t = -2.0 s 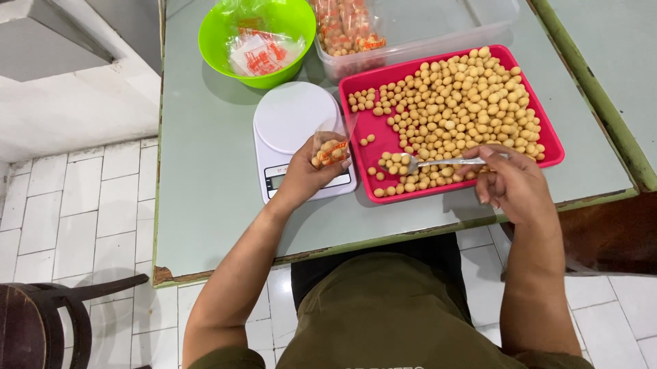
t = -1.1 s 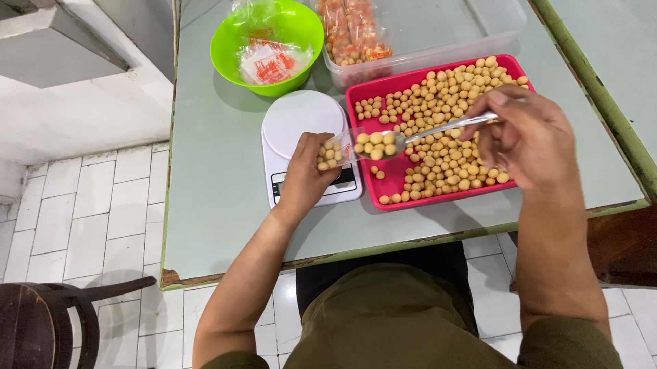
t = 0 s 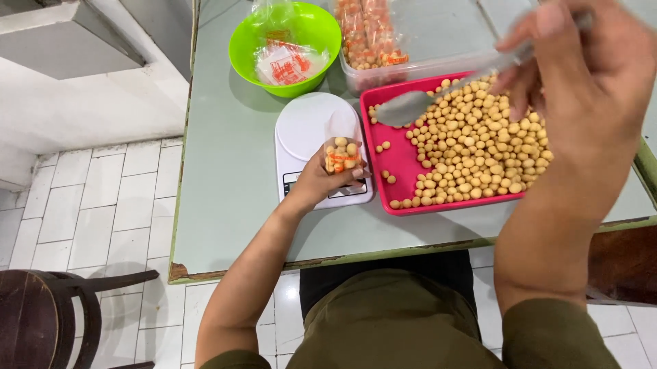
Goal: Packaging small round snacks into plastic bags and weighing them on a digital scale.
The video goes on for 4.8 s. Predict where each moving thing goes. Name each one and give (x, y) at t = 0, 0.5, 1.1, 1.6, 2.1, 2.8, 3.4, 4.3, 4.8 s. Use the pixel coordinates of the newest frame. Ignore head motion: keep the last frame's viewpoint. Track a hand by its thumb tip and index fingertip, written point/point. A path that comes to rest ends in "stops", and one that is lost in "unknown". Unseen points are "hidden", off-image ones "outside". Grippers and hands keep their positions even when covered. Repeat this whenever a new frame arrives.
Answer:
small clear plastic snack bag with orange print: (342, 152) (340, 148) (329, 147) (321, 145) (332, 148) (335, 156) (297, 131) (314, 126) (314, 126)
metal spoon: (462, 82) (425, 155) (392, 152) stops
left hand: (361, 172)/(358, 146) (356, 170)/(357, 144) (342, 156)/(346, 136) (337, 160)/(330, 129) (329, 144)/(326, 141) (327, 143)/(328, 148) (230, 132)/(243, 118) (234, 134)/(250, 121) (236, 135)/(252, 122)
right hand: (544, 9)/(513, 42) (448, 166)/(442, 165) (466, 184)/(454, 172) (335, 152)/(330, 115) (329, 135)/(329, 134) (330, 138)/(322, 129) (304, 103)/(306, 104) (331, 90)/(339, 101) (338, 105)/(340, 102)

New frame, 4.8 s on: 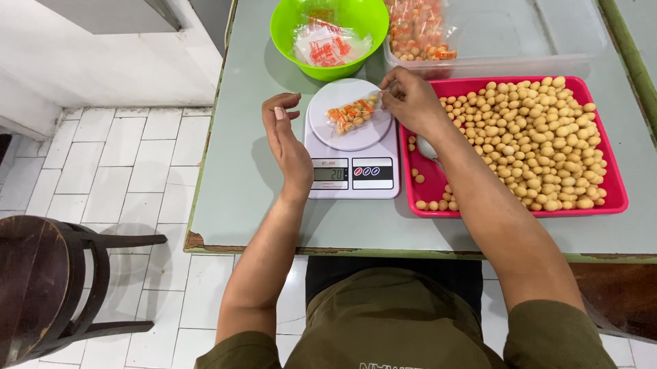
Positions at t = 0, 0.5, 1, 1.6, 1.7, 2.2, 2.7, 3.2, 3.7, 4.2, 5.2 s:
small clear plastic snack bag with orange print: (352, 114) (352, 114) (352, 114) (378, 102) (378, 111) (390, 152) (394, 158) (393, 161) (403, 166) (402, 166) (375, 145)
left hand: (278, 112)/(295, 101) (277, 112)/(296, 100) (278, 113)/(297, 101) (319, 110)/(317, 105) (351, 128)/(337, 104) (392, 178)/(393, 145) (401, 179)/(402, 148) (400, 179)/(400, 153) (407, 189)/(403, 170) (413, 190)/(408, 173) (387, 167)/(384, 139)
right hand: (380, 94)/(382, 92) (379, 94)/(383, 93) (381, 98)/(382, 95) (380, 91)/(379, 71) (386, 98)/(387, 76) (417, 140)/(447, 98) (401, 163)/(398, 142) (400, 163)/(403, 162) (405, 162)/(395, 160) (422, 141)/(400, 156) (388, 141)/(384, 126)

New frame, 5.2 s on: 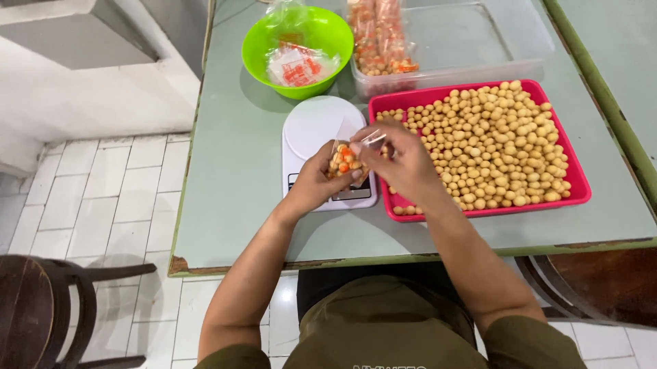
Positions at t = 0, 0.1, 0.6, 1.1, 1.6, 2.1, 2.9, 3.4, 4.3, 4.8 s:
small clear plastic snack bag with orange print: (347, 159) (339, 152) (319, 132) (330, 133) (330, 133) (330, 133) (330, 133) (330, 133) (330, 133) (326, 124)
left hand: (359, 179)/(354, 152) (357, 169)/(344, 142) (287, 133)/(294, 119) (275, 133)/(291, 119) (268, 132)/(284, 119) (260, 131)/(276, 119) (261, 131)/(277, 119) (263, 132)/(278, 120) (264, 133)/(279, 120) (295, 132)/(282, 121)
right hand: (355, 154)/(350, 141) (350, 141)/(342, 131) (320, 109)/(324, 100) (343, 97)/(350, 99) (346, 99)/(354, 103) (348, 98)/(355, 105) (348, 100)/(355, 106) (347, 103)/(356, 110) (350, 111)/(354, 110) (334, 106)/(329, 92)

